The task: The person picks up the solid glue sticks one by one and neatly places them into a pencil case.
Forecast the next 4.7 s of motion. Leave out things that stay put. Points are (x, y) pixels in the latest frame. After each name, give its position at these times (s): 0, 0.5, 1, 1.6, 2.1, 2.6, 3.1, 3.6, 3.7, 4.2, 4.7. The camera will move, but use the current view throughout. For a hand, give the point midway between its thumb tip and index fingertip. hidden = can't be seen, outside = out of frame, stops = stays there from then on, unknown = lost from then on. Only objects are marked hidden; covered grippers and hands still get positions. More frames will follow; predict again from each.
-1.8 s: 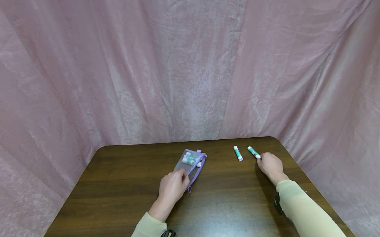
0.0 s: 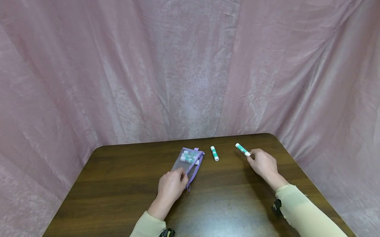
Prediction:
white and green glue stick: (243, 149) (237, 150) (231, 152) (225, 154) (220, 158) (215, 162) (211, 166) (206, 167) (206, 168) (203, 168) (200, 168)
right hand: (246, 155) (241, 156) (235, 158) (230, 160) (224, 163) (220, 167) (217, 170) (212, 171) (212, 171) (209, 171) (206, 171)

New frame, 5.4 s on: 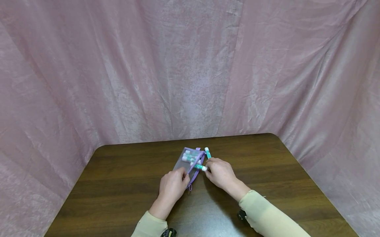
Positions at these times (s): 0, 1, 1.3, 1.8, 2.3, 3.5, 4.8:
white and green glue stick: (199, 167) (197, 166) (195, 166) (194, 165) (192, 165) (190, 164) (188, 163)
right hand: (205, 170) (202, 171) (201, 171) (200, 170) (199, 170) (199, 168) (197, 167)

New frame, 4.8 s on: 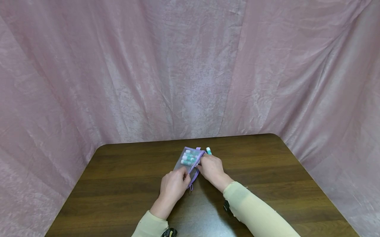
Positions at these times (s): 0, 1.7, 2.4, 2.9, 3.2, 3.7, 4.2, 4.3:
right hand: (198, 167) (203, 160) (206, 157) (208, 158) stops

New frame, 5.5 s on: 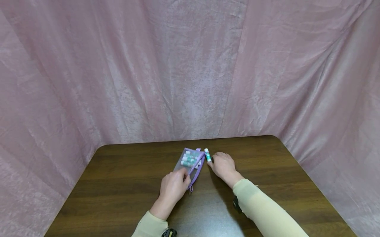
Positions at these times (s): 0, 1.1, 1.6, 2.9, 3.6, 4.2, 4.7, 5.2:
white and green glue stick: (208, 155) (209, 154) (210, 155) (213, 156) (217, 155) stops
right hand: (209, 162) (211, 161) (215, 162) (218, 163) (221, 161) stops

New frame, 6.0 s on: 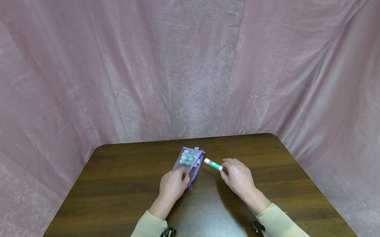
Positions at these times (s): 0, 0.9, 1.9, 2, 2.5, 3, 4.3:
white and green glue stick: (213, 165) (205, 171) (199, 169) (199, 170) (195, 168) (193, 167) (188, 166)
right hand: (220, 169) (213, 174) (205, 172) (205, 172) (201, 171) (200, 170) (196, 170)

